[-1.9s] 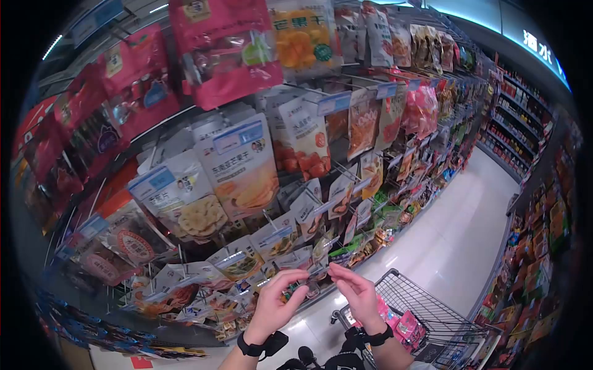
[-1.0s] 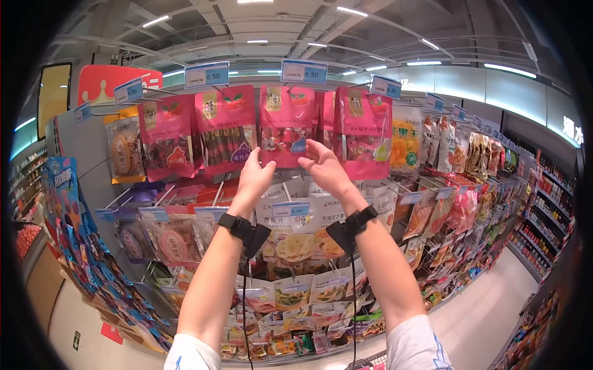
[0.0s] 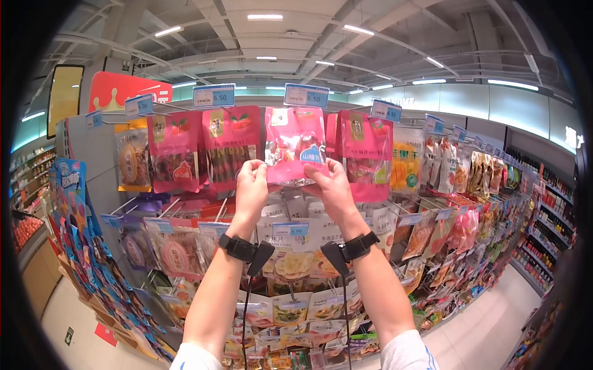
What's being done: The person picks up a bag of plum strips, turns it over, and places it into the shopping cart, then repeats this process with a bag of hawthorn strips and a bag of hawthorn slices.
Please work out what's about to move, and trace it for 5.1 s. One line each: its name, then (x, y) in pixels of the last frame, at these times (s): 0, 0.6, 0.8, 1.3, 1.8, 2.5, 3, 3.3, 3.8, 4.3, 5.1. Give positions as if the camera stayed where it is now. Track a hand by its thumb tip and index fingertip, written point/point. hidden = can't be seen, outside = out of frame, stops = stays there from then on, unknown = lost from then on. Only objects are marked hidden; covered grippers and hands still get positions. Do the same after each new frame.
pink snack bag with blue label: (295, 146) (311, 174) (323, 245) (318, 303) (315, 308) (308, 316) (301, 316) (307, 312) (307, 313) (311, 310) (305, 315)
left hand: (264, 164)/(267, 164) (272, 221)/(272, 210) (299, 288)/(288, 267) (313, 338)/(286, 308) (311, 343)/(292, 317) (317, 350)/(295, 323) (279, 340)/(290, 330) (279, 334)/(290, 325) (280, 336)/(286, 329) (310, 345)/(292, 325) (280, 336)/(285, 326)
right hand: (308, 166)/(318, 159) (330, 227)/(347, 201) (327, 296)/(330, 276) (328, 342)/(327, 332) (322, 350)/(321, 338) (325, 349)/(320, 328) (321, 342)/(319, 329) (322, 343)/(323, 328) (320, 345)/(316, 337) (317, 349)/(314, 335) (325, 337)/(328, 326)

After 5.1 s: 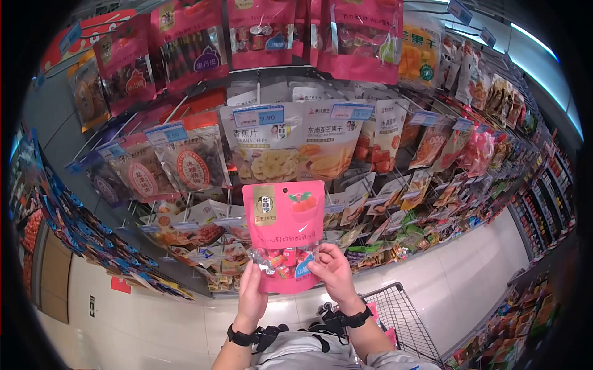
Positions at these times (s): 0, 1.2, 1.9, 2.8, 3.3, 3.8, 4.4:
pink snack bag with blue label: (285, 237) (289, 270) (288, 252) (292, 261) (343, 254) (429, 289) (405, 313)
left hand: (256, 265)/(264, 251) (265, 268)/(266, 260) (255, 273)/(258, 248) (254, 260)/(268, 265) (316, 284)/(304, 279) (389, 301)/(384, 297) (380, 316)/(378, 316)
right hand: (311, 265)/(316, 250) (309, 262)/(312, 255) (331, 261)/(316, 247) (328, 266)/(313, 262) (341, 295)/(359, 279) (397, 318)/(401, 313) (391, 328)/(392, 329)

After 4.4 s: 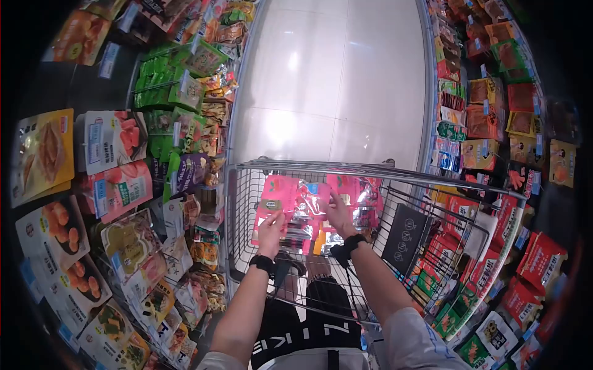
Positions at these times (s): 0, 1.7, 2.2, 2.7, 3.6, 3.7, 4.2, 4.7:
pink snack bag with blue label: (296, 197) outside outside outside hidden hidden hidden hidden
left hand: (283, 216)/(284, 211) outside unknown
right hand: (319, 202)/(325, 193) (313, 292)/(312, 284) unknown

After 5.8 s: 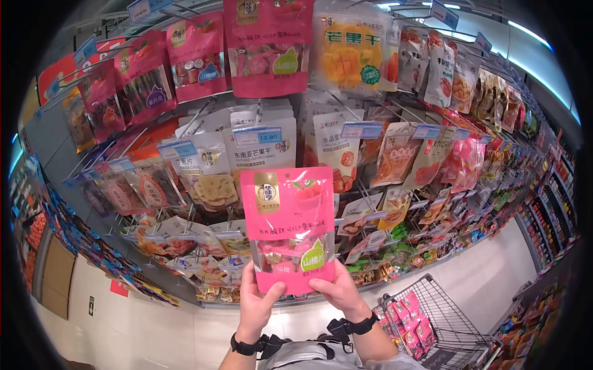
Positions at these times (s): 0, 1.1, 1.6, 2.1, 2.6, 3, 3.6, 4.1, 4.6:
pink snack bag with green label: (290, 231) (292, 246) (293, 257) (291, 258) (283, 260) (292, 255) (286, 272) (284, 265) (281, 261)
left hand: (283, 282)/(262, 255) (289, 295)/(272, 275) (307, 310)/(278, 271) (286, 305)/(286, 283) (276, 291)/(269, 275) (290, 298)/(264, 278) (306, 312)/(276, 283) (267, 300)/(279, 279) (265, 290)/(265, 274)
right hand: (311, 279)/(312, 258) (316, 287)/(312, 275) (312, 291)/(305, 272) (312, 293)/(313, 269) (308, 300)/(305, 275) (309, 296)/(308, 278) (312, 293)/(302, 279) (311, 287)/(310, 266) (317, 286)/(318, 262)

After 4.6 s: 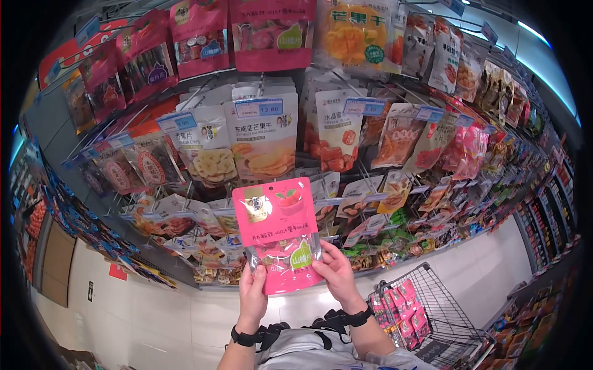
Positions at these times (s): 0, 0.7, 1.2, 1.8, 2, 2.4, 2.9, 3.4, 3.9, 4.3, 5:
pink snack bag with green label: (279, 237) (287, 276) (286, 265) (290, 251) (290, 261) (284, 250) (285, 257) (328, 255) (432, 291) (443, 323) (411, 338)
left hand: (261, 267)/(262, 251) (265, 272)/(259, 260) (262, 268)/(259, 262) (257, 268)/(260, 253) (257, 264)/(262, 257) (253, 260)/(262, 263) (263, 274)/(263, 265) (297, 272)/(289, 262) (404, 280)/(403, 273) (423, 317)/(424, 314) (392, 337)/(390, 331)
right hand: (315, 264)/(316, 240) (311, 266)/(312, 257) (311, 263)/(313, 254) (325, 262)/(318, 246) (323, 259)/(316, 251) (317, 257)/(309, 257) (319, 271)/(315, 252) (322, 290)/(328, 273) (433, 307)/(429, 300) (440, 331)/(436, 329) (402, 349)/(402, 354)

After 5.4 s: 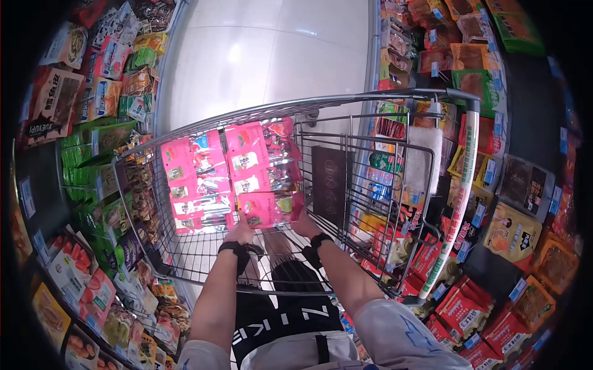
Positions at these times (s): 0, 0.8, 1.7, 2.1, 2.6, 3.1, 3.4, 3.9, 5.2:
pink snack bag with green label: (271, 208) (256, 237) hidden hidden hidden hidden hidden hidden hidden
left hand: (251, 230)/(238, 211) (195, 309)/(191, 295) unknown
right hand: (292, 221)/(304, 207) (231, 281)/(233, 271) unknown

